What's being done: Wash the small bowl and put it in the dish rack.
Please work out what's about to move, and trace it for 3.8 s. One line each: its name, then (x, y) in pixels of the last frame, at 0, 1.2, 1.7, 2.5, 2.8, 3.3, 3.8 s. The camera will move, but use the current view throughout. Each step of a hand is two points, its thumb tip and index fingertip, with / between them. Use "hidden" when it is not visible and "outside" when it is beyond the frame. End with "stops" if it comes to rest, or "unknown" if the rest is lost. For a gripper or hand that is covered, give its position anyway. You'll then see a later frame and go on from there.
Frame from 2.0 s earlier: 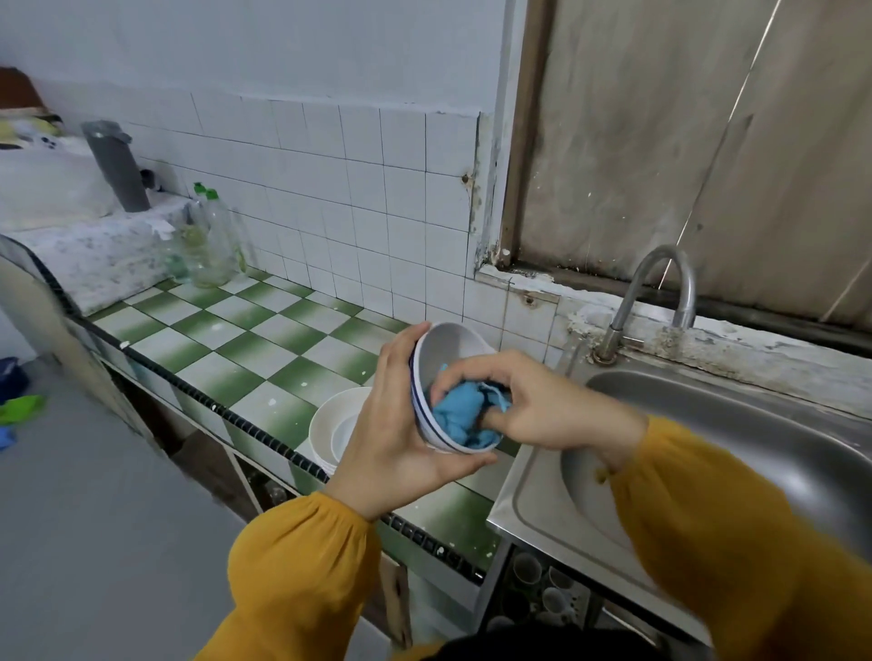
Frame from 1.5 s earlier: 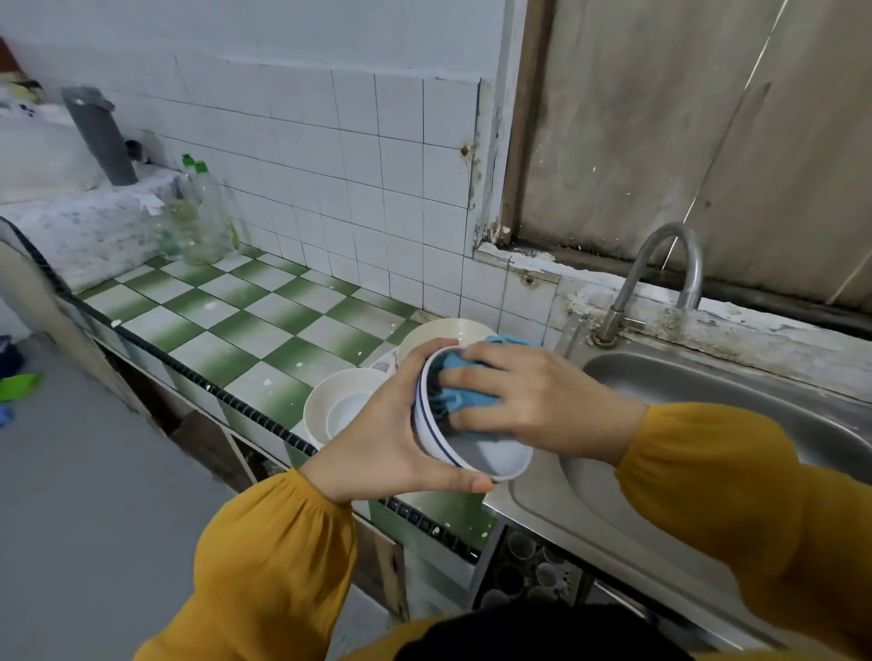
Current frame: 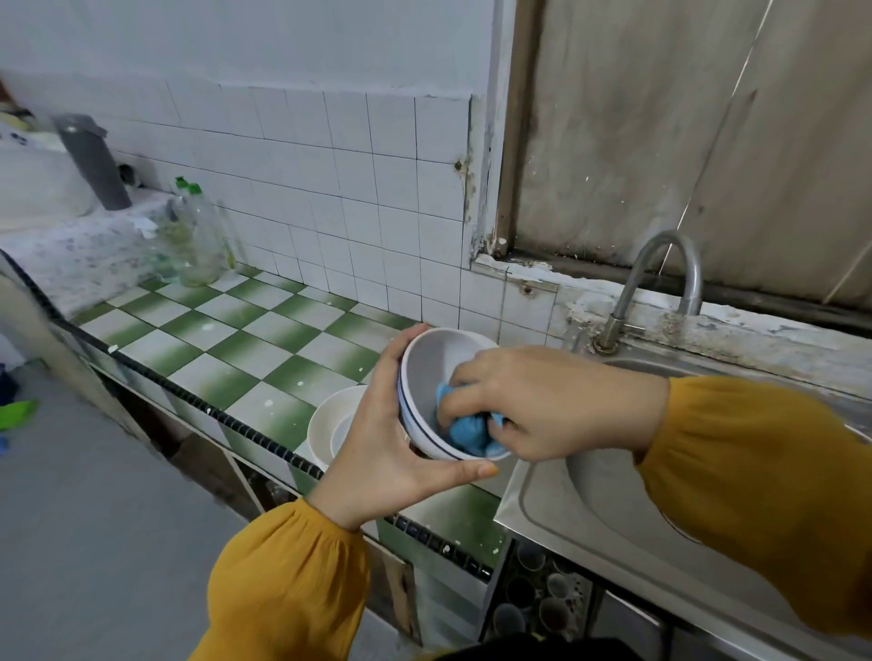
small white bowl with blue rim: (450, 394) (426, 390) (424, 384) (522, 345) (571, 338) (738, 364) outside
blue cloth: (469, 424) (534, 341) (454, 325) (608, 355) (635, 362) (823, 392) outside
left hand: (491, 464)/(431, 330) (375, 354)/(395, 341) (412, 353)/(396, 329) (486, 314)/(492, 302) (547, 312)/(534, 288) (714, 330)/(701, 300) outside
right hand: (488, 414)/(438, 423) (511, 299)/(525, 279) (422, 318)/(442, 314) (569, 339)/(608, 301) (611, 363)/(632, 341) (805, 395)/(805, 379) outside

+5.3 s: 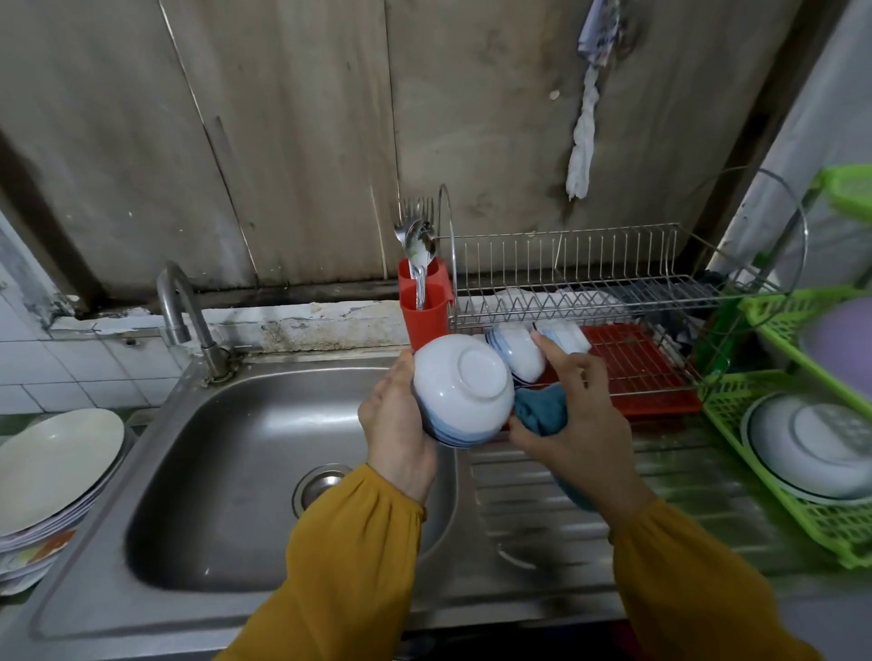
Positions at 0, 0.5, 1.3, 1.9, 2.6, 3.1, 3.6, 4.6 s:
small white bowl with blue rim: (462, 390) (550, 393) (624, 344) (615, 339) (614, 336) (612, 338) (614, 336) hidden
blue cloth: (542, 414) (585, 436) (644, 422) (638, 424) (639, 419) (638, 420) (593, 421) (51, 543)
left hand: (413, 353)/(420, 355) (506, 357)/(508, 354) (536, 374)/(508, 329) (536, 373)/(500, 327) (535, 371)/(500, 326) (533, 377)/(504, 325) (527, 380)/(506, 332) outside
right hand: (501, 425)/(534, 337) (535, 449)/(582, 358) (600, 369)/(639, 327) (595, 361)/(623, 329) (596, 359)/(619, 327) (594, 364)/(624, 324) (563, 385)/(592, 356) (7, 542)/(29, 542)

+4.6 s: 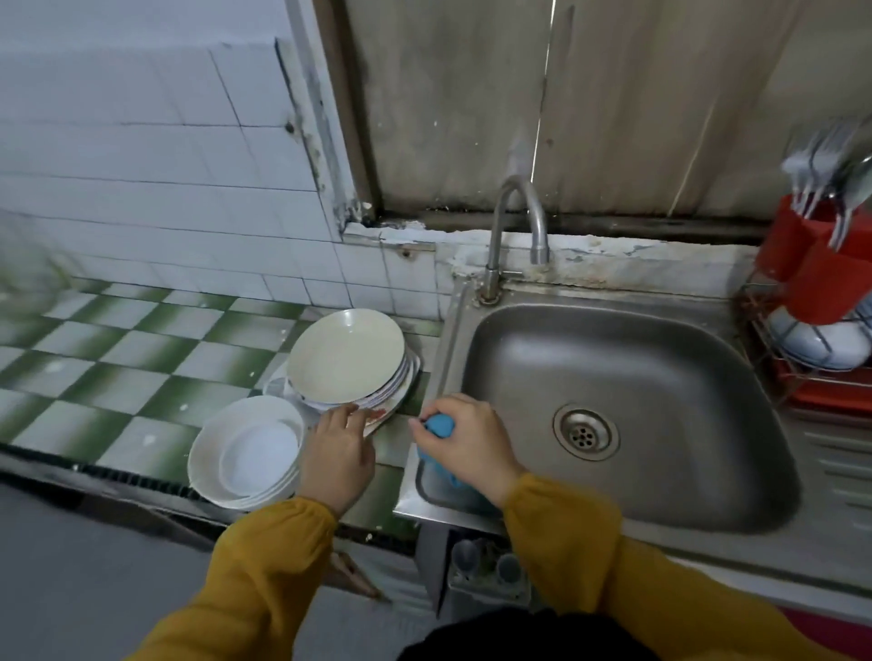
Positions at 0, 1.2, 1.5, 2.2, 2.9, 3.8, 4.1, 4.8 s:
small white bowl with blue rim: (259, 457) (246, 459) (244, 456) (228, 433) (202, 419) (247, 365) (320, 348) (611, 258)
blue cloth: (440, 432) (430, 451) (430, 450) (349, 427) (287, 427) (322, 346) (378, 334) (639, 313)
left hand: (359, 459)/(362, 432) (261, 447)/(254, 461) (238, 439)/(226, 428) (204, 426)/(199, 413) (193, 407)/(184, 385) (266, 351)/(244, 306) (325, 332)/(312, 286) (532, 253)/(533, 220)
right hand: (411, 424)/(421, 427) (334, 450)/(350, 444) (332, 450)/(349, 444) (355, 368)/(347, 377) (257, 388)/(263, 381) (297, 263)/(296, 279) (354, 259)/(357, 272) (676, 230)/(651, 225)

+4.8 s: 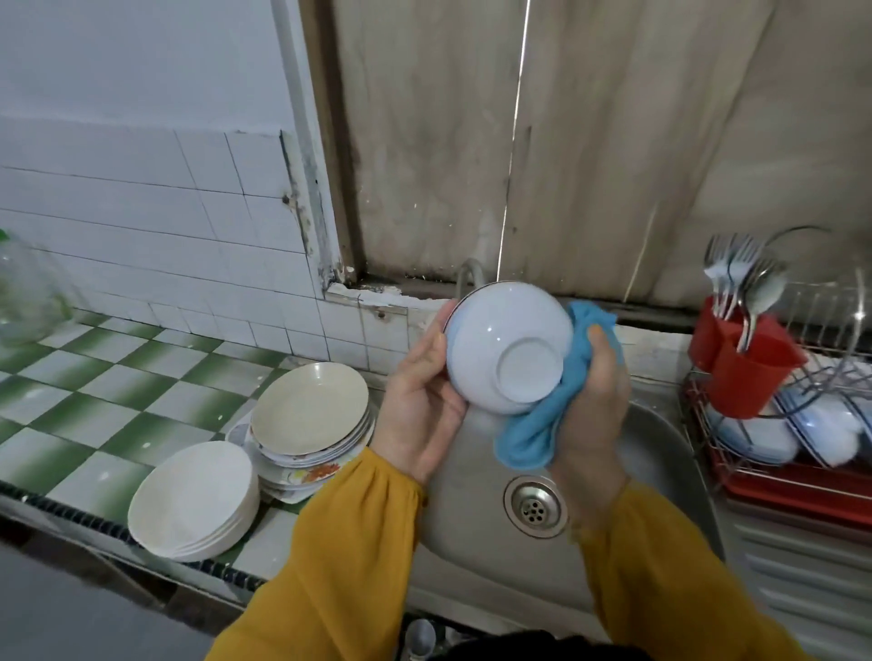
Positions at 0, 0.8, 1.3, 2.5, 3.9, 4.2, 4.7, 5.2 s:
small white bowl with blue rim: (508, 348) (603, 400) (637, 432) (631, 415) (624, 425) (622, 421) (588, 412) (599, 418)
blue cloth: (556, 395) (650, 380) (740, 413) (651, 433) (616, 450) (624, 452) (606, 432) (602, 429)
left hand: (457, 334)/(463, 305) (602, 375)/(607, 345) (730, 452)/(569, 360) (675, 476)/(572, 309) (668, 487)/(574, 310) (666, 481)/(572, 312) (635, 463)/(535, 308) (643, 479)/(543, 312)
right hand: (587, 325)/(568, 318) (635, 349)/(622, 326) (737, 365)/(750, 397) (640, 445)/(629, 415) (630, 446)/(583, 447) (620, 450)/(583, 448) (588, 434)/(576, 424) (611, 432)/(568, 420)

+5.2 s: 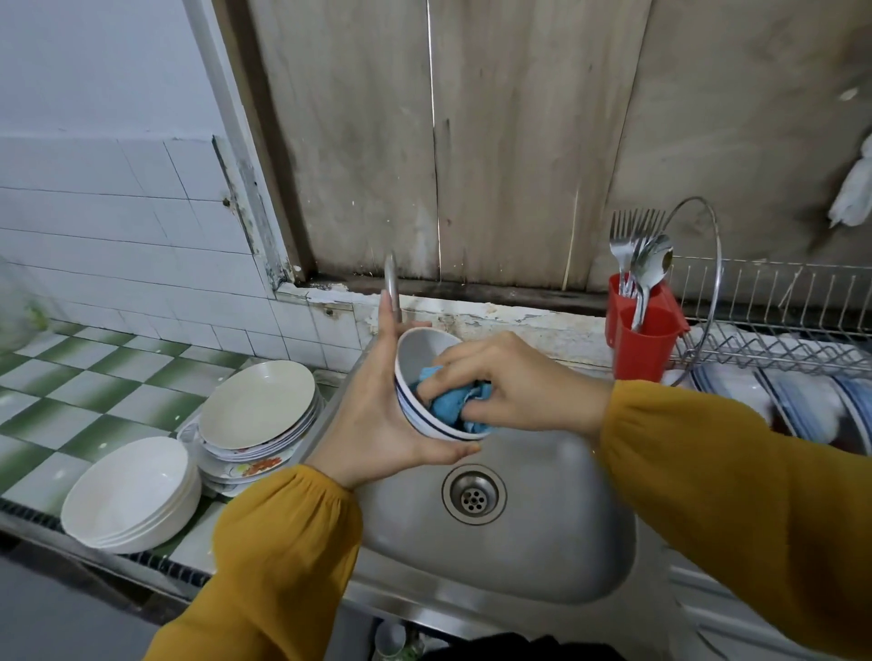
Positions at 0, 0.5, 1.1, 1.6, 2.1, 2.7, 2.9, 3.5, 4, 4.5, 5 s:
small white bowl with blue rim: (439, 384) (457, 392) (447, 392) (451, 396) (471, 406) (440, 405) (451, 407) (420, 419) (393, 413) (349, 398) (360, 395)
blue cloth: (454, 398) (453, 374) (463, 405) (476, 420) (470, 402) (450, 419) (444, 388) (447, 450) (439, 371) (461, 372) (434, 457)
left hand: (476, 442)/(391, 285) (483, 447)/(396, 299) (487, 449)/(386, 283) (489, 446)/(394, 299) (512, 450)/(420, 313) (480, 456)/(377, 317) (498, 451)/(392, 314) (471, 479)/(369, 326) (422, 467)/(360, 311) (368, 442)/(315, 340) (365, 377)/(348, 360)
right hand: (464, 401)/(420, 390) (444, 377)/(414, 345) (467, 422)/(422, 413) (495, 412)/(446, 431) (450, 379)/(442, 356) (456, 430)/(423, 427) (445, 392)/(414, 371) (457, 445)/(421, 455) (407, 400)/(396, 409) (437, 372)/(431, 337) (407, 449)/(404, 429)

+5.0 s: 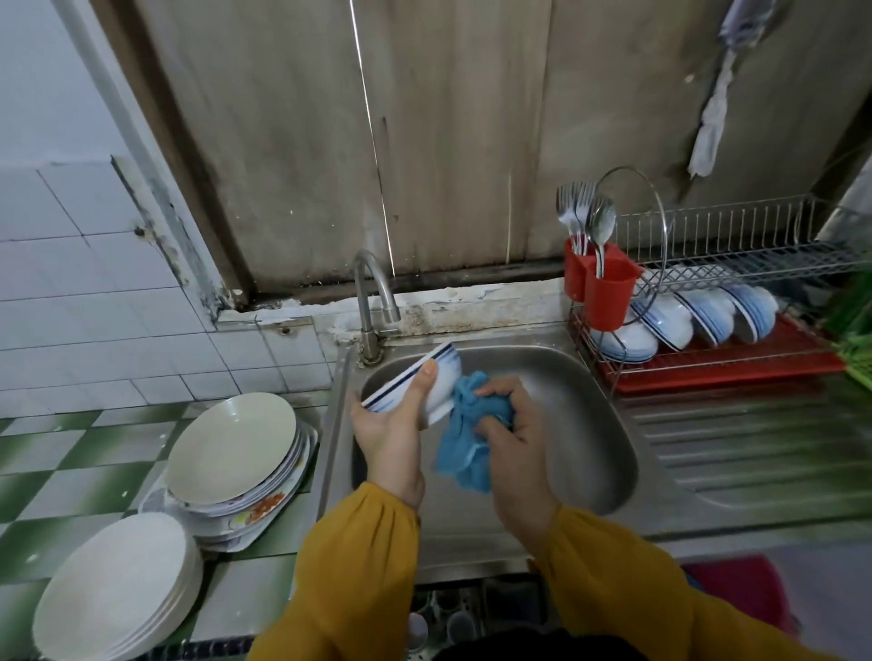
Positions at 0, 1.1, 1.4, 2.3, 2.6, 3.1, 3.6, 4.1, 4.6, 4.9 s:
small white bowl with blue rim: (416, 387) (695, 386) (766, 367) (811, 309) (804, 300) (797, 297) (802, 298) (810, 299) (835, 299) (835, 299)
blue cloth: (471, 429) (680, 460) (717, 476) (717, 476) (717, 476) (717, 476) (717, 476) (717, 476) (690, 449) (666, 445)
left hand: (440, 365)/(376, 362) (672, 355)/(674, 382) (706, 339)/(708, 366) (771, 331)/(737, 283) (764, 328)/(730, 286) (761, 329)/(727, 288) (766, 324)/(732, 282) (758, 329)/(742, 282) (685, 401)/(675, 387) (668, 434)/(658, 418)
right hand: (477, 421)/(476, 403) (700, 426)/(720, 352) (731, 415)/(783, 335) (790, 306)/(820, 297) (788, 297)/(821, 293) (781, 297)/(815, 295) (787, 303)/(807, 297) (782, 316)/(811, 297) (738, 390)/(737, 357) (682, 476)/(671, 403)

